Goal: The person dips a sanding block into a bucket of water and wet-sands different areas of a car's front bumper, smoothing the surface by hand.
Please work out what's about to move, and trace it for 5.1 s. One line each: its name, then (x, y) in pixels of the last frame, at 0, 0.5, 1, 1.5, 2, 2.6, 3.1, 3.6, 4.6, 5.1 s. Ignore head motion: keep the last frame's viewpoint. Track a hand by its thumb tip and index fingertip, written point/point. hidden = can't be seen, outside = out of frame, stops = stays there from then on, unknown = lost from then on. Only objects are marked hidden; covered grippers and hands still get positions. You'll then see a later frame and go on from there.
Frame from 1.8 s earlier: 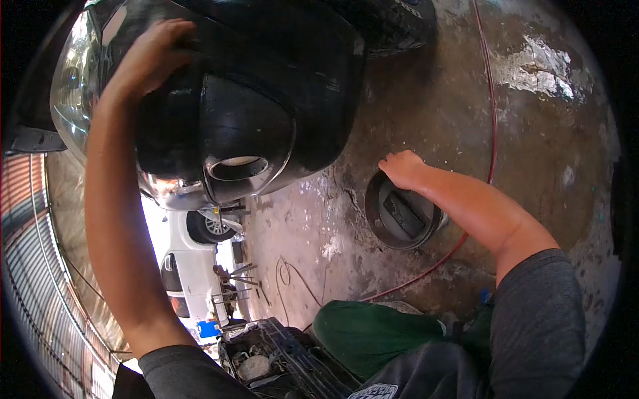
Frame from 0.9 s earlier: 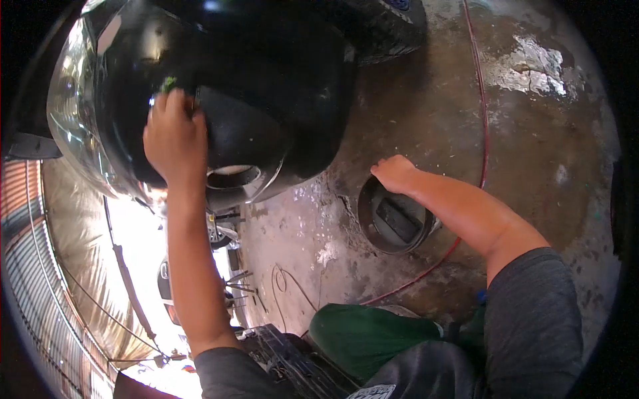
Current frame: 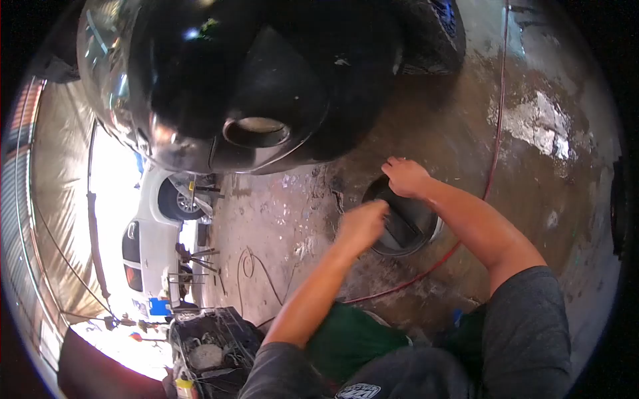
small sanding block with dark sandpaper: (384, 214) (389, 199) (402, 207) (281, 175) (293, 158) (271, 168) (264, 176) (250, 182) (264, 175) (290, 162)
left hand: (378, 217)/(381, 214) (387, 200)/(389, 195) (359, 184)/(369, 189) (308, 168)/(318, 164) (301, 160)/(313, 156) (300, 162)/(309, 155) (244, 174)/(265, 172) (255, 184)/(272, 168) (271, 174)/(285, 166) (274, 168)/(284, 166)
right hand: (394, 179)/(388, 171) (395, 206)/(393, 197) (399, 208)/(397, 202) (289, 175)/(271, 172) (302, 155)/(281, 157) (275, 168)/(267, 169) (265, 174)/(261, 173) (253, 180)/(253, 180) (265, 172)/(261, 171) (294, 158)/(284, 158)

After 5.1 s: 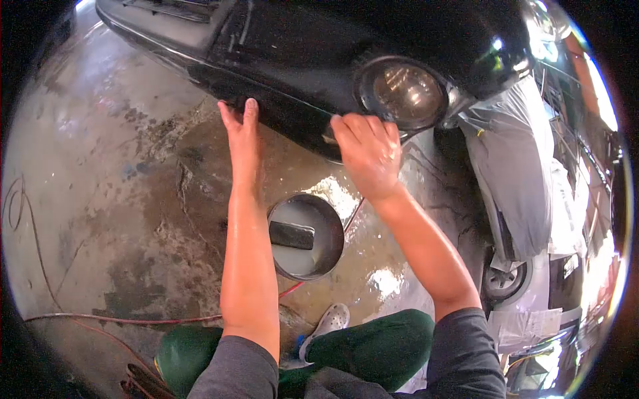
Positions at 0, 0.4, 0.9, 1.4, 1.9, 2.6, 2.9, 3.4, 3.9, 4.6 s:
small sanding block with dark sandpaper: (334, 133) (397, 153) (385, 150) (397, 152) (286, 223) (275, 177) (280, 170) (308, 221) (208, 87) (214, 86)
left hand: (251, 99)/(221, 101) (251, 98)/(222, 102) (258, 97)/(222, 102) (258, 100)/(221, 105) (265, 128)/(259, 125) (253, 164)/(288, 161) (267, 171)/(267, 174) (307, 231)/(305, 208) (235, 85)/(202, 84) (255, 87)/(214, 86)
right hand: (348, 136)/(336, 123) (404, 157)/(396, 145) (387, 154)/(383, 141) (403, 162)/(400, 138) (286, 226)/(287, 219) (276, 167)/(278, 158) (291, 163)/(289, 163) (326, 182)/(327, 181) (316, 187)/(321, 189) (316, 192)/(326, 186)

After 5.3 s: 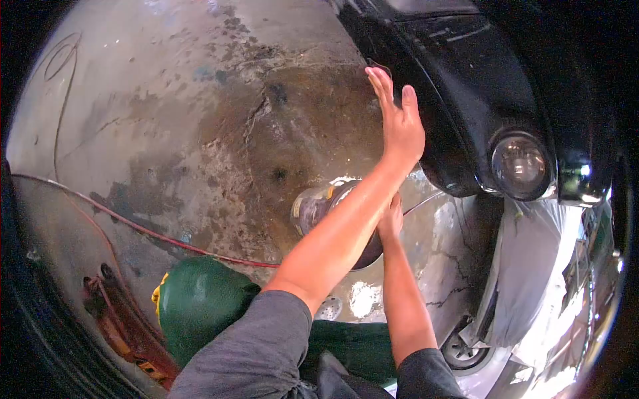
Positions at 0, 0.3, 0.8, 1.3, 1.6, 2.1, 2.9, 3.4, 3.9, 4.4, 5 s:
small sanding block with dark sandpaper: (382, 75) (375, 61) (395, 89) (373, 35) (369, 39) (358, 25) hidden hidden (383, 44) (371, 14) (434, 106)
left hand: (408, 87)/(372, 69) (401, 70)/(362, 52) (423, 102)/(386, 70) (402, 48)/(363, 21) (392, 49)/(356, 26) (376, 23)/(335, 10) (359, 68)/(392, 63) (407, 122)/(391, 110) (418, 68)/(380, 35) (402, 37)/(371, 6) (456, 138)/(439, 94)

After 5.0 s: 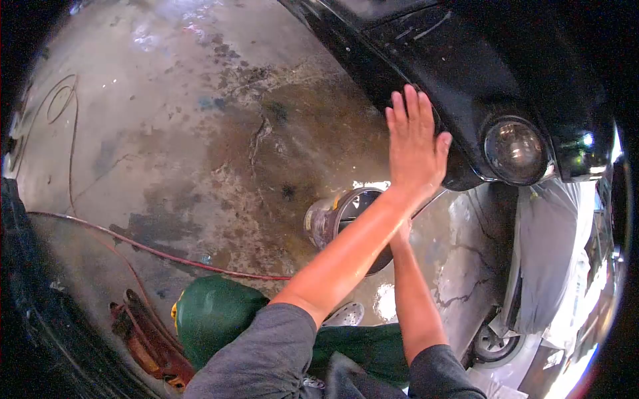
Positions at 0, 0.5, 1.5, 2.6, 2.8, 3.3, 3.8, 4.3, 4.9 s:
small sanding block with dark sandpaper: (417, 106) (441, 155) hidden hidden (419, 182) (359, 226) (409, 210) (418, 209) (417, 213)
left hand: (444, 134)/(420, 93) (460, 173)/(443, 132) (408, 112)/(372, 101) (401, 112)/(372, 103) (424, 177)/(410, 162) (353, 220)/(350, 215) (403, 197)/(398, 183) (413, 210)/(409, 211) (410, 206)/(404, 192)
right hand: (387, 203)/(398, 192) (390, 196)/(401, 188) (385, 199)/(397, 188) (386, 200)/(396, 189) (381, 211)/(394, 189) (372, 240)/(369, 235) (420, 209)/(416, 206) (419, 210)/(413, 201) (421, 230)/(431, 210)

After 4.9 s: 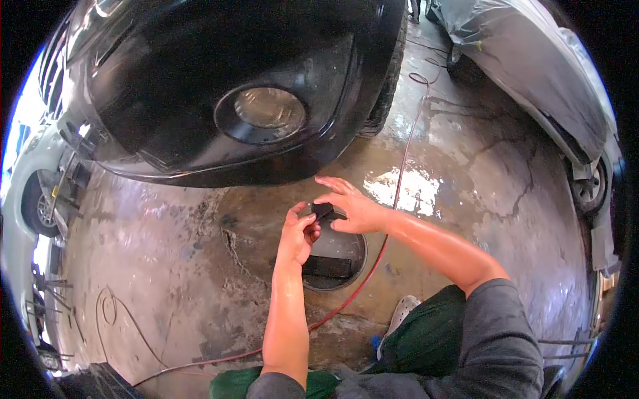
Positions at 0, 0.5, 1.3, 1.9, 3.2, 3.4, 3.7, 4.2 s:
small sanding block with dark sandpaper: (323, 211) (285, 193) (195, 185) (167, 187) (280, 168) (281, 166) (200, 184) (243, 181)
left hand: (313, 213)/(307, 204) (266, 189)/(270, 190) (187, 207)/(190, 204) (181, 208)/(185, 204) (200, 167)/(182, 188) (202, 170)/(183, 189) (189, 194)/(185, 187) (186, 190)/(189, 183)
right hand: (333, 223)/(320, 203) (272, 197)/(275, 189) (196, 183)/(194, 182) (172, 187)/(170, 186) (285, 166)/(269, 162) (284, 164)/(269, 158) (204, 183)/(200, 181) (249, 189)/(243, 187)

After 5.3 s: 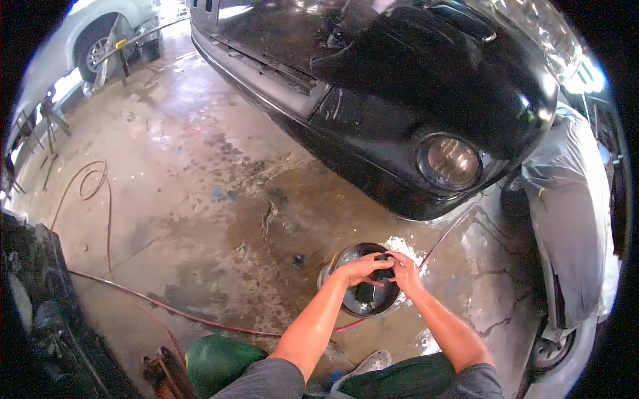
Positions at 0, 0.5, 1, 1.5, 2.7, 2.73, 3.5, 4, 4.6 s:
small sanding block with dark sandpaper: (384, 265) (379, 270) (384, 271) (369, 274) outside outside outside (531, 49) (519, 35)
left hand: (390, 256)/(392, 260) (369, 270)/(366, 263) (373, 268)/(374, 267) (365, 272)/(361, 264) outside outside outside (538, 58)/(516, 29) (519, 35)/(493, 7)
right hand: (391, 258)/(386, 254) (388, 275)/(385, 270) (391, 277)/(389, 269) (371, 277)/(374, 270) unknown

